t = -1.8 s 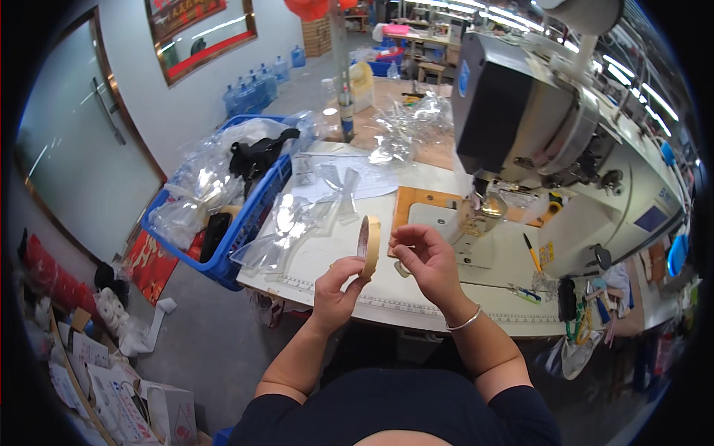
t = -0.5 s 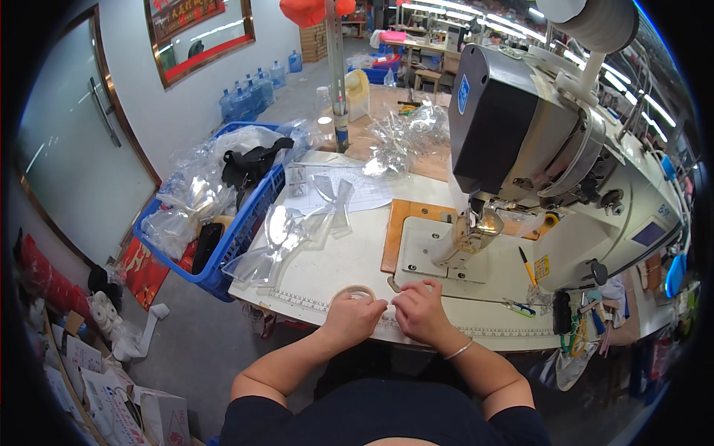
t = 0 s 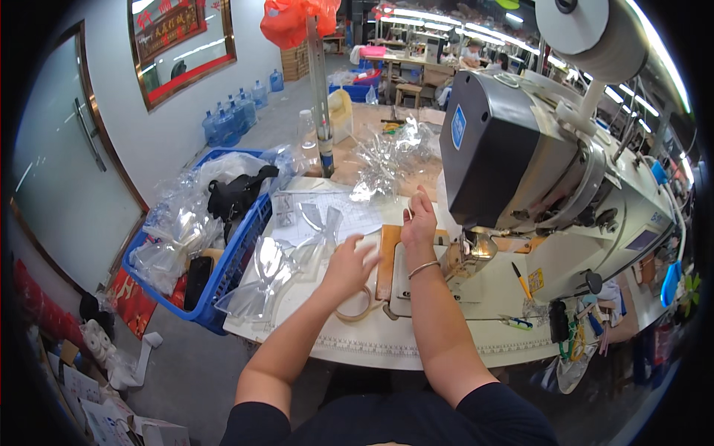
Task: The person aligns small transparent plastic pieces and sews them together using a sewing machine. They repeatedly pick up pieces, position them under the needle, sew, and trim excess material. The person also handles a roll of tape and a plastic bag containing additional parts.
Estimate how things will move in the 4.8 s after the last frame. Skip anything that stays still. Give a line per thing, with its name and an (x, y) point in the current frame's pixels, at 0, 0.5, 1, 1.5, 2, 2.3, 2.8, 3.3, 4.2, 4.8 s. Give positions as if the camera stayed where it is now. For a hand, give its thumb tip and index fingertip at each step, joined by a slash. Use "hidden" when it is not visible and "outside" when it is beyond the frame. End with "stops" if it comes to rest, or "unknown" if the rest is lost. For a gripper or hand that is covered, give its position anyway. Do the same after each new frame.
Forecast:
short strip of masking tape: (409, 210) (388, 183) (385, 179) (385, 188) (371, 205) (360, 212) (354, 213) (344, 210) stops
yellow and black pen: (521, 281) (521, 281) (521, 281) (521, 281) (521, 281) (518, 283) (509, 322) (400, 206) (378, 222) (380, 219)
bundle of clear plastic pieces: (377, 178) (377, 178) (376, 169) (379, 177) (375, 190) (374, 191) (374, 193) (365, 188) (352, 191) (348, 189)
left hand: (380, 261)/(372, 245) (377, 186)/(380, 185) (383, 182)/(381, 179) (379, 189)/(377, 187) (364, 209)/(364, 205) (352, 216)/(354, 211) (345, 217)/(348, 212) (335, 215)/(338, 210) stops
right hand: (412, 196)/(420, 187) (390, 177)/(409, 180) (383, 178)/(400, 180) (389, 187)/(384, 188) (526, 278)/(527, 269) (517, 280)/(519, 272) (466, 321)/(462, 306) (357, 198)/(359, 192) (339, 212)/(341, 212) (342, 210)/(344, 212)

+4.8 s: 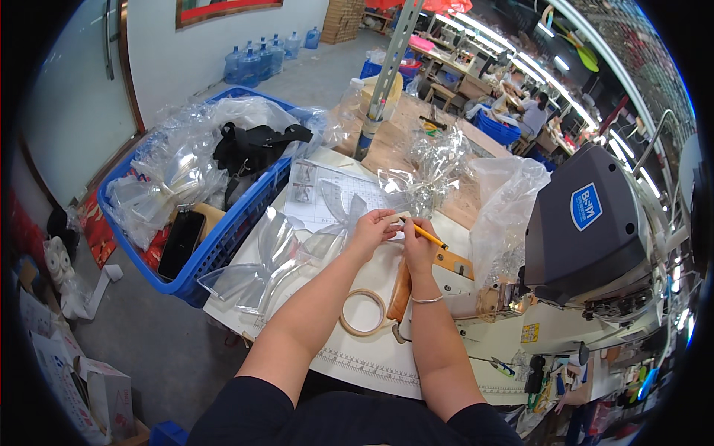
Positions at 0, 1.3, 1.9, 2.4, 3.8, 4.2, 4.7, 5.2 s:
yellow and black pen: (427, 235) (546, 385) (528, 349) (509, 370) stops
bundle of clear plastic pieces: (411, 193) (451, 227) stops
clear plastic bow-shaped piece: (343, 216) (343, 216) (343, 216) (343, 216) (352, 253) (409, 358) (427, 349) (424, 347)
clear plastic bow-shaped piece: (273, 264) (273, 264) (273, 264) (273, 264) (273, 264) (273, 264) (273, 273) (366, 340)
left hand: (394, 216)/(393, 212) (442, 367)/(444, 347) (325, 367)/(292, 342) (317, 358)/(292, 326) (406, 317)/(403, 303) (416, 419)/(412, 407) (285, 344)/(262, 312) (387, 413)/(368, 377)
right hand: (406, 220)/(406, 222) (556, 388)/(562, 383) (548, 379)/(552, 368) (537, 398)/(542, 393) (520, 399)/(524, 395) (446, 408)/(439, 396) (447, 391)/(445, 385) (406, 405)/(395, 377)

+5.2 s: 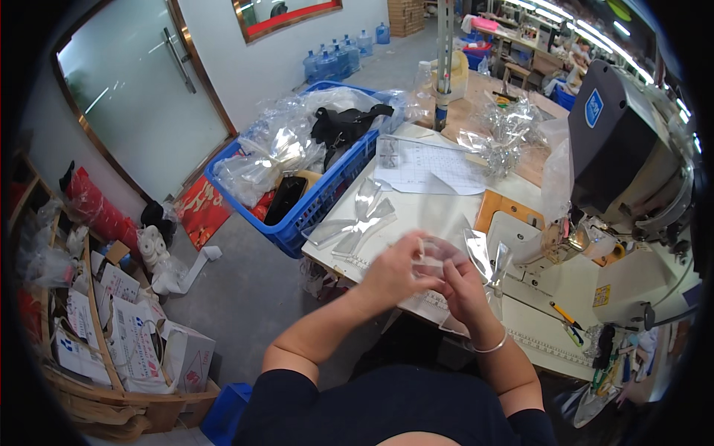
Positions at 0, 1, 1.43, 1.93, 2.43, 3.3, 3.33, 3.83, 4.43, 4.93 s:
clear plastic bow-shaped piece: (486, 275) (491, 264) (488, 268) (498, 278) (497, 277) (499, 281) (500, 282) (486, 284) (493, 289) (493, 289)
clear plastic bow-shaped piece: (435, 262) (487, 252) (483, 255) (490, 260) (490, 263) (505, 272) (505, 272) (481, 274) (466, 294) (460, 272)
clear plastic bow-shaped piece: (359, 224) (383, 227) (367, 241) (351, 237) (373, 240) (398, 238) (399, 237) (395, 245) (375, 249) (357, 283)
left hand: (429, 272)/(414, 226) (388, 230)/(389, 225) (374, 234)/(375, 224) (349, 219)/(346, 217) (368, 226)/(355, 212) (397, 251)/(393, 248) (397, 251)/(392, 248) (387, 254)/(382, 252) (377, 258)/(354, 229) (368, 276)/(357, 249)
right hand: (445, 265)/(440, 246) (500, 248)/(488, 239) (501, 249)/(495, 242) (520, 246)/(519, 242) (520, 249)/(514, 244) (527, 260)/(520, 258) (527, 261)/(521, 259) (489, 247)/(485, 249) (441, 280)/(451, 261) (389, 295)/(389, 265)

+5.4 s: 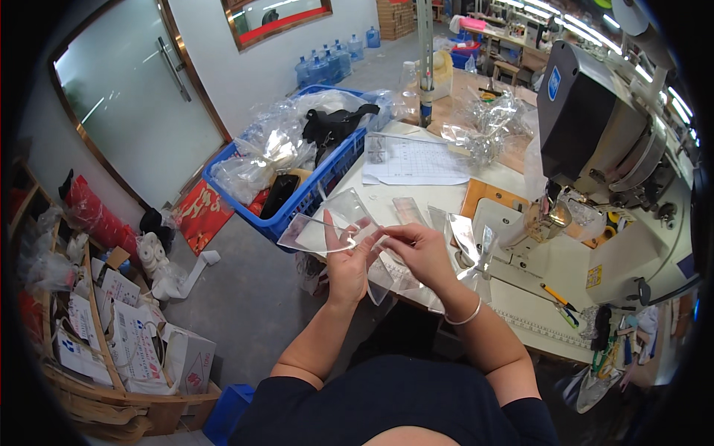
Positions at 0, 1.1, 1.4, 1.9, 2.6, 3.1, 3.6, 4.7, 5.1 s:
clear plastic bow-shaped piece: (422, 229) (422, 229) (422, 229) (427, 219) (412, 225) (406, 218) (394, 223) (332, 218) (274, 153)
clear plastic bow-shaped piece: (351, 240) (359, 236) (348, 215) (341, 223) (341, 223) (341, 223) (341, 223) (328, 230) (272, 158)
left hand: (370, 237)/(327, 211) (377, 237)/(341, 209) (354, 222)/(333, 189) (417, 232)/(416, 225) (409, 236)/(405, 215) (402, 227)/(397, 208) (397, 229)/(395, 214) (335, 223)/(330, 213) (261, 160)/(258, 154)
right hand: (389, 245)/(386, 233) (394, 246)/(401, 244) (401, 250)/(408, 247) (434, 232)/(443, 212) (429, 233)/(433, 222) (423, 226)/(424, 221) (416, 229)/(418, 226) (342, 223)/(347, 218) (412, 250)/(409, 241)

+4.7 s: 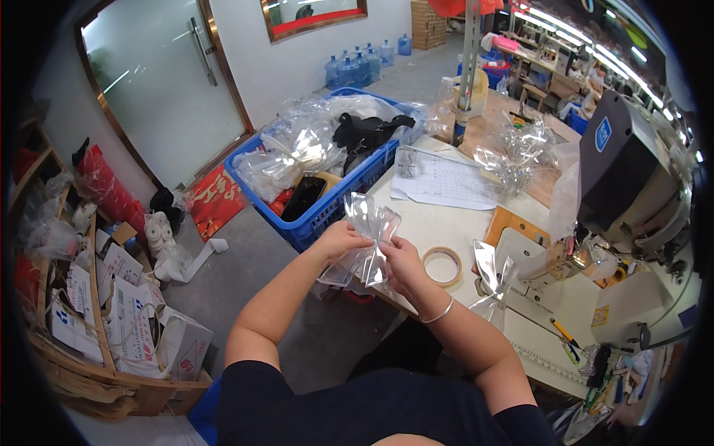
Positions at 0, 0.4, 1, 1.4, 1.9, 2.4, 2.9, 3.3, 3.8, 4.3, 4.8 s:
roll of beige masking tape: (441, 266) (441, 266) (449, 261) (381, 213) stops
clear plastic bow-shaped piece: (494, 291) (494, 291) (539, 308) (565, 333) (550, 328) (542, 327) (533, 324) (533, 328) (525, 329) (514, 319) (509, 314)
clear plastic bow-shaped piece: (371, 237) (302, 156) (313, 177) stops
clear plastic bow-shaped piece: (363, 248) (301, 161) (313, 180) stops
left hand: (368, 240)/(362, 228) (291, 160)/(288, 154) (464, 284)/(468, 266) (485, 286)/(486, 261) (513, 288)/(517, 268) (508, 278)/(512, 273) (498, 287)/(498, 272) (501, 288)/(500, 274) (492, 286)/(492, 273) (480, 279)/(482, 266) (477, 279)/(483, 265)
right hand: (377, 242)/(380, 236) (449, 279)/(445, 269) (516, 313)/(527, 296) (533, 319)/(548, 302) (529, 296)/(540, 286) (527, 293)/(530, 291) (522, 294)/(527, 288) (521, 297)/(526, 291) (501, 294)/(510, 284) (488, 287)/(494, 272) (487, 284)/(494, 272)

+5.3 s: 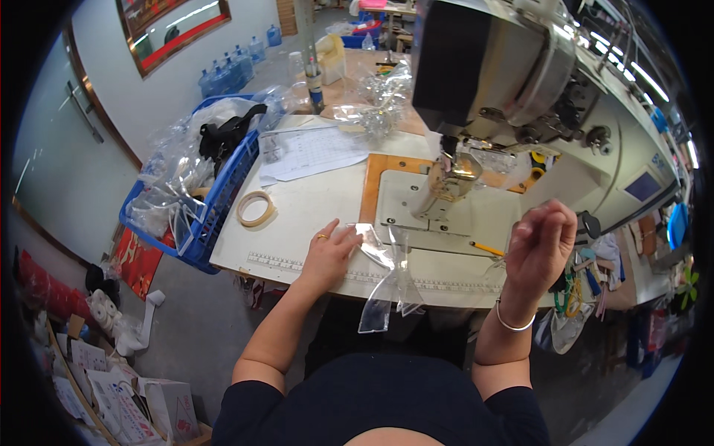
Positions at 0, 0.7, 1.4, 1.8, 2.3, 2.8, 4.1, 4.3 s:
clear plastic bow-shaped piece: (394, 269) (415, 274) stops
small clear bag of metal parts: hidden hidden (492, 178) (515, 207) (465, 246) (454, 247) (430, 242) (427, 243)
left hand: (351, 250)/(363, 233) (385, 235)/(387, 226) (416, 228)/(419, 222) (439, 242)/(443, 234) (459, 252)/(456, 251) (441, 241)/(447, 235) (424, 244)/(418, 233) (421, 246)/(414, 233)
right hand: (542, 214)/(538, 207) (481, 209)/(484, 207) (491, 178)/(498, 176) (525, 211)/(521, 206) (478, 222)/(459, 223) (456, 243)/(447, 234) (436, 243)/(433, 236) (433, 243)/(430, 237)

